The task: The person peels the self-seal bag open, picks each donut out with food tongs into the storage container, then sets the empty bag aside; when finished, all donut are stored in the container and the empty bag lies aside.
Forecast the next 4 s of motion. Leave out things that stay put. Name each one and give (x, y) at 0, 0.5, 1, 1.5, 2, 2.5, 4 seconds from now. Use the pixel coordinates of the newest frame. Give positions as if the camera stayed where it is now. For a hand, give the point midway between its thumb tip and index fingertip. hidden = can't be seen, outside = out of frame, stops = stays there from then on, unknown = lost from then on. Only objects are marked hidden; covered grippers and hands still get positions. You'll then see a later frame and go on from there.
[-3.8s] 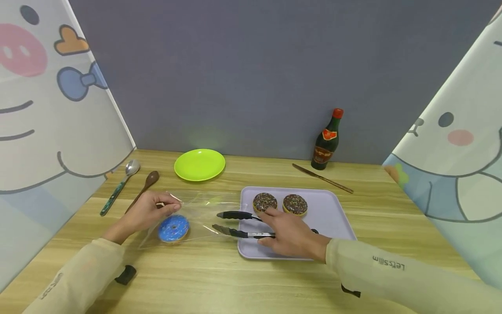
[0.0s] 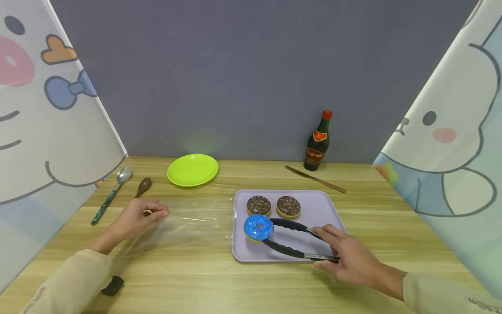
black and steel food tongs: (304, 242) (336, 245) (362, 238) (360, 230) (356, 229) (356, 230) (370, 218)
blue frosted donut: (258, 229) (290, 228) (317, 217) (320, 208) stops
right hand: (313, 251) (348, 256) (376, 252) (374, 243) (370, 240) (369, 241) (381, 233)

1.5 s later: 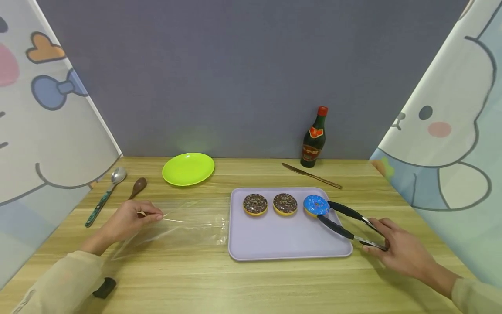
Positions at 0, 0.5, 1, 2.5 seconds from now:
black and steel food tongs: (356, 227) (352, 226) (352, 227) (366, 215)
right hand: (371, 240) (366, 237) (365, 238) (377, 229)

